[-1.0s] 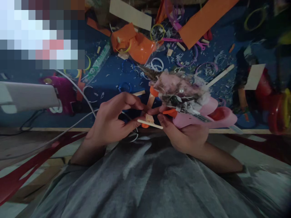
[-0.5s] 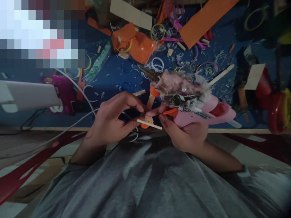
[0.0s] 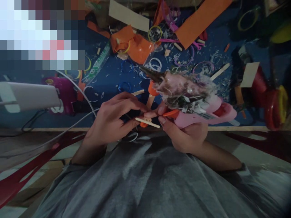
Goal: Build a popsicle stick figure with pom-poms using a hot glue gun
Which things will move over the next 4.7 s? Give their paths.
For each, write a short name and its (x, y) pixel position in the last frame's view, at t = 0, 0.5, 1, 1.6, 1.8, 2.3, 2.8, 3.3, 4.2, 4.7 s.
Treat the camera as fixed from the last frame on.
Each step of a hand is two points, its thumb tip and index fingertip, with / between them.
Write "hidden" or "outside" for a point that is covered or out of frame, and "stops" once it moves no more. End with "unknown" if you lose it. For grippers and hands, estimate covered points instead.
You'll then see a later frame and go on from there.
pink hot glue gun: (192, 101) (193, 105) (230, 109) hidden outside outside outside (250, 70) (254, 60) (250, 75)
popsicle stick figure with pom-poms: (148, 109) (149, 110) (150, 106) (148, 105) (145, 104) (144, 100) (145, 97) (142, 96) (140, 96) (139, 96)
left hand: (145, 116)/(145, 113) (143, 115)/(147, 115) (144, 118)/(149, 114) (140, 118)/(138, 110) (131, 112)/(133, 108) (139, 114)/(139, 94) (146, 109)/(138, 83) (143, 107)/(140, 87) (136, 107)/(137, 88) (136, 104)/(132, 88)
right hand: (157, 119)/(150, 121) (159, 119)/(151, 120) (177, 116)/(179, 108) (223, 117)/(244, 100) (233, 114)/(256, 100) outside outside (222, 85)/(222, 64) (230, 80)/(273, 41) (249, 98)/(251, 73)

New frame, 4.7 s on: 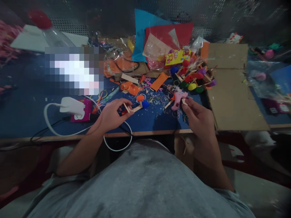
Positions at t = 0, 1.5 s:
right hand: (183, 107)/(183, 99) (133, 120)/(127, 114)

